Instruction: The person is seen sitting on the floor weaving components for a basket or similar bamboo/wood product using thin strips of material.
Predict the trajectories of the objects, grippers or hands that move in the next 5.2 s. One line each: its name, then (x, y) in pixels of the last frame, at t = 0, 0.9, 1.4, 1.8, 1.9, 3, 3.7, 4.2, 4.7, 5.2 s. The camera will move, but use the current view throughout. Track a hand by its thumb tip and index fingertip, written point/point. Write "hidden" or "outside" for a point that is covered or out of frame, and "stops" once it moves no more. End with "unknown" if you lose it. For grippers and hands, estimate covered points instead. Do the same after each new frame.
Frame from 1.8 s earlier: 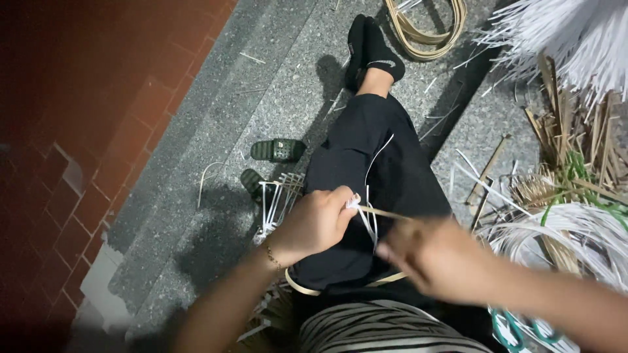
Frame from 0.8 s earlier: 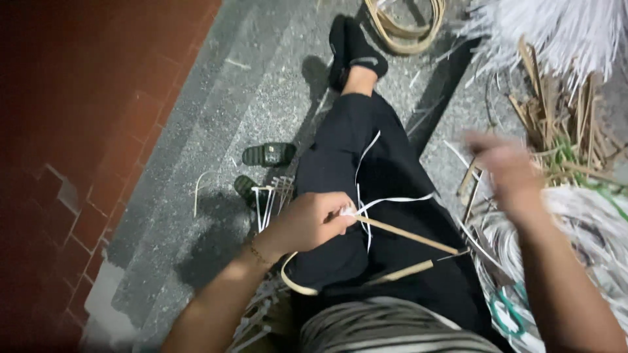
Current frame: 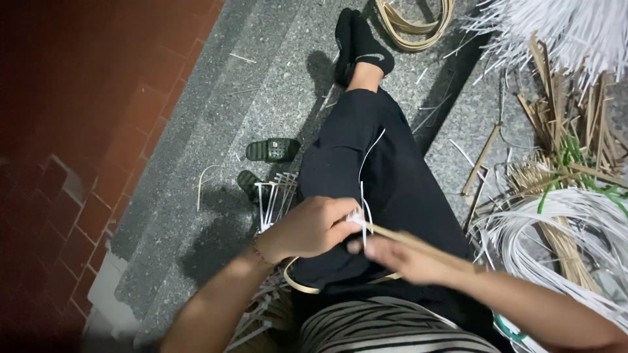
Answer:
U-shaped bamboo frame with crossbar: (378, 230) (370, 219) (369, 218) (381, 251) (378, 246) (380, 237) (375, 223) (374, 219) (382, 264) (379, 241)
white wrapping strip: (364, 230) (391, 228) (388, 225) (363, 237) (366, 226) (372, 204) (366, 245) (363, 242) (372, 239) (371, 214)
left hand: (357, 221)/(351, 220) (356, 220)/(348, 222) (348, 225)/(339, 216) (357, 250)/(364, 239) (358, 250)/(351, 244) (362, 246)/(351, 241) (355, 222)/(344, 223) (347, 214)/(339, 219) (370, 260)/(361, 255) (364, 248)/(352, 241)
right hand: (368, 253)/(356, 252) (409, 237)/(399, 238) (367, 262)/(351, 243) (369, 235)/(366, 244) (370, 217)/(371, 222) (383, 191)/(381, 199) (394, 283)/(373, 273) (384, 281)/(370, 282) (375, 240)/(377, 250) (383, 211)/(379, 219)

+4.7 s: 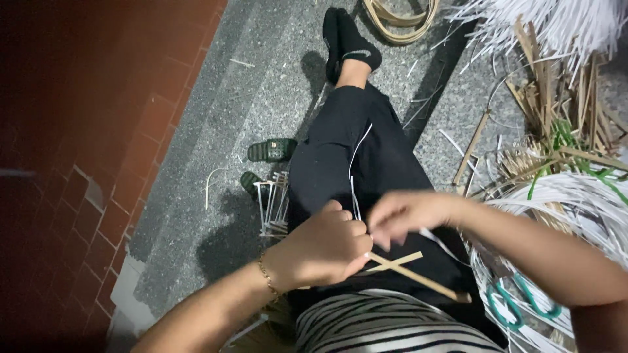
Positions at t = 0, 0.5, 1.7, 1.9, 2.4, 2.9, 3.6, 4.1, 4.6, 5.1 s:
U-shaped bamboo frame with crossbar: (381, 261) (379, 238) (372, 224) (376, 245) (371, 223) (376, 235) (362, 228) (371, 234) (365, 231) (373, 227)
white wrapping strip: (373, 235) (370, 211) (361, 245) (366, 232) (364, 244) (366, 249) (377, 227) (381, 215) (384, 238) (368, 249)
left hand: (369, 257)/(359, 252) (363, 246)/(352, 239) (348, 217)/(342, 228) (365, 247)/(348, 249) (354, 218)/(342, 222) (360, 234)/(348, 236) (357, 234)/(343, 233) (361, 241)/(344, 242) (360, 238)/(350, 234) (362, 229)/(351, 229)
right hand: (378, 236)/(381, 246) (382, 207)/(380, 215) (373, 274)/(368, 277) (371, 231)/(366, 232) (380, 278)/(378, 286) (375, 274)/(369, 274) (395, 233)/(378, 228) (400, 219)/(389, 224) (402, 251)/(390, 245) (391, 286)/(376, 284)

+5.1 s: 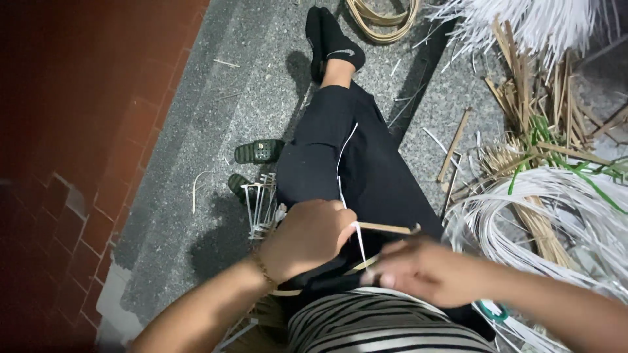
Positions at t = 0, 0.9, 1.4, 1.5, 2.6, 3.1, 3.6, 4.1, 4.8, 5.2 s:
U-shaped bamboo frame with crossbar: (365, 226) (370, 237) (373, 250) (371, 253) (368, 239) (371, 259) (333, 234) (334, 236) (321, 237) (319, 236)
white wrapping strip: (361, 247) (364, 256) (364, 250) (368, 227) (366, 259) (374, 231) (382, 245) (369, 262) (385, 248) (379, 241)
left hand: (355, 228)/(344, 227) (358, 235)/(347, 235) (365, 250)/(358, 247) (366, 260)/(357, 249) (358, 238)/(348, 238) (369, 273)/(355, 269) (358, 245)/(347, 244) (364, 244)/(356, 240) (359, 252)/(348, 249) (358, 253)/(346, 249)
right hand: (384, 283)/(370, 282) (379, 285)/(374, 287) (376, 258)/(368, 262) (377, 211)/(376, 218) (380, 290)/(382, 291) (381, 223)/(386, 231) (389, 245)/(383, 251) (383, 284)/(374, 287) (389, 237)/(386, 248) (386, 246)/(385, 249)

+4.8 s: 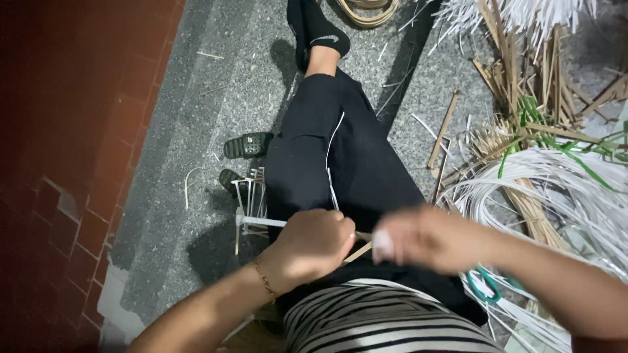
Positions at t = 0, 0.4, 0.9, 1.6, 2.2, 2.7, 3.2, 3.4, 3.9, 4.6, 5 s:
U-shaped bamboo frame with crossbar: (314, 231) (312, 231) (305, 228) (298, 225) (284, 216) (302, 218) (301, 220) (299, 220) (293, 261) (309, 247) (312, 247)
white wrapping strip: (379, 241) (373, 234) (363, 250) (369, 227) (296, 130) (334, 140) (335, 145) (343, 149) (298, 163) (330, 152) (356, 228)
left hand: (353, 246)/(341, 243) (352, 247)/(340, 243) (356, 234)/(345, 235) (360, 238)/(349, 234) (329, 179)/(328, 177) (342, 194)/(347, 195) (343, 198)/(347, 196) (356, 201)/(353, 198) (313, 232)/(324, 240) (353, 206)/(347, 203) (348, 207)/(345, 196)
right hand: (383, 231)/(380, 241) (380, 240)/(378, 243) (380, 274)/(373, 277) (377, 240)/(383, 242) (389, 245)/(398, 235) (359, 214)/(349, 196) (358, 214)/(348, 193) (359, 214)/(352, 201) (350, 245)/(343, 237) (340, 175)/(355, 180) (361, 241)/(341, 225)

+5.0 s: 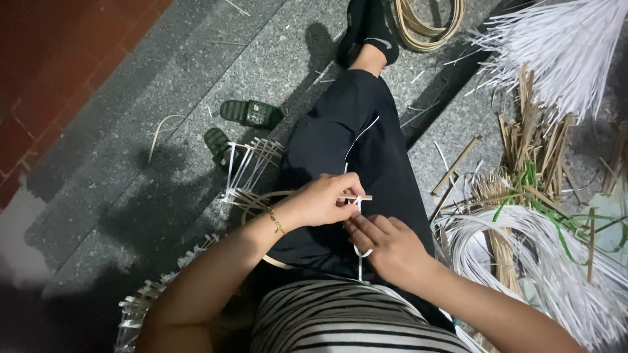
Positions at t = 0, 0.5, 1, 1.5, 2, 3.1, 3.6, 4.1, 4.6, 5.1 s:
U-shaped bamboo frame with crossbar: (306, 235) (311, 234) (313, 233) (316, 231) (314, 232) (317, 235) (313, 237) (317, 237) (319, 235) (319, 240)
white wrapping strip: (359, 230) (363, 175) (400, 223) (377, 179) (377, 212) (375, 219) (373, 210) (382, 208) (375, 201) (367, 207)
left hand: (356, 208)/(358, 197) (370, 203)/(376, 203) (369, 199)/(374, 194) (384, 211)/(382, 202) (372, 204)/(374, 200) (371, 209)/(370, 204) (375, 214)/(368, 205) (371, 210)/(374, 206) (368, 198)/(377, 192) (358, 198)/(370, 196)
right hand: (359, 244)/(348, 222) (376, 179)/(362, 189) (389, 240)/(386, 233) (382, 201)/(375, 208) (387, 243)/(376, 229) (389, 228)/(388, 217) (389, 221)/(384, 204) (385, 204)/(384, 195) (372, 207)/(368, 209) (368, 228)/(370, 227)

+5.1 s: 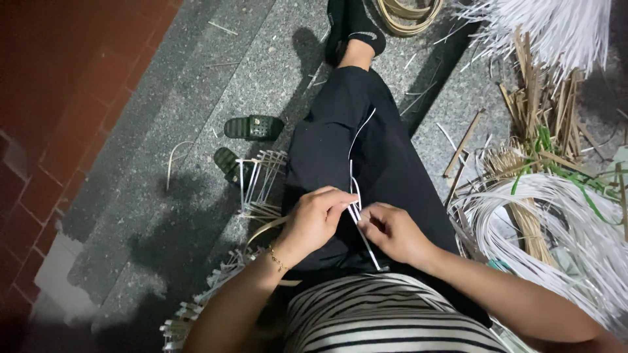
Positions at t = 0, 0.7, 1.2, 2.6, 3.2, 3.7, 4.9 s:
U-shaped bamboo frame with crossbar: (314, 245) (267, 195) (284, 199) hidden hidden hidden hidden
white wrapping strip: (356, 204) (232, 166) (243, 191) hidden hidden hidden hidden
bunch of finished bamboo frames: (262, 186) (262, 186) (262, 186) (297, 161) (423, 109) (374, 97) (265, 188)
left hand: (344, 198)/(355, 194) (211, 201)/(212, 200) (251, 212)/(235, 214) (235, 181)/(240, 176) (247, 168)/(249, 162) (252, 181)/(256, 181) (337, 204)/(336, 185)
right hand: (362, 225)/(364, 223) (454, 191)/(454, 178) (442, 189)/(444, 179) (509, 165)/(514, 169) (536, 140)/(536, 143) (514, 154)/(515, 157) (383, 178)/(378, 172)

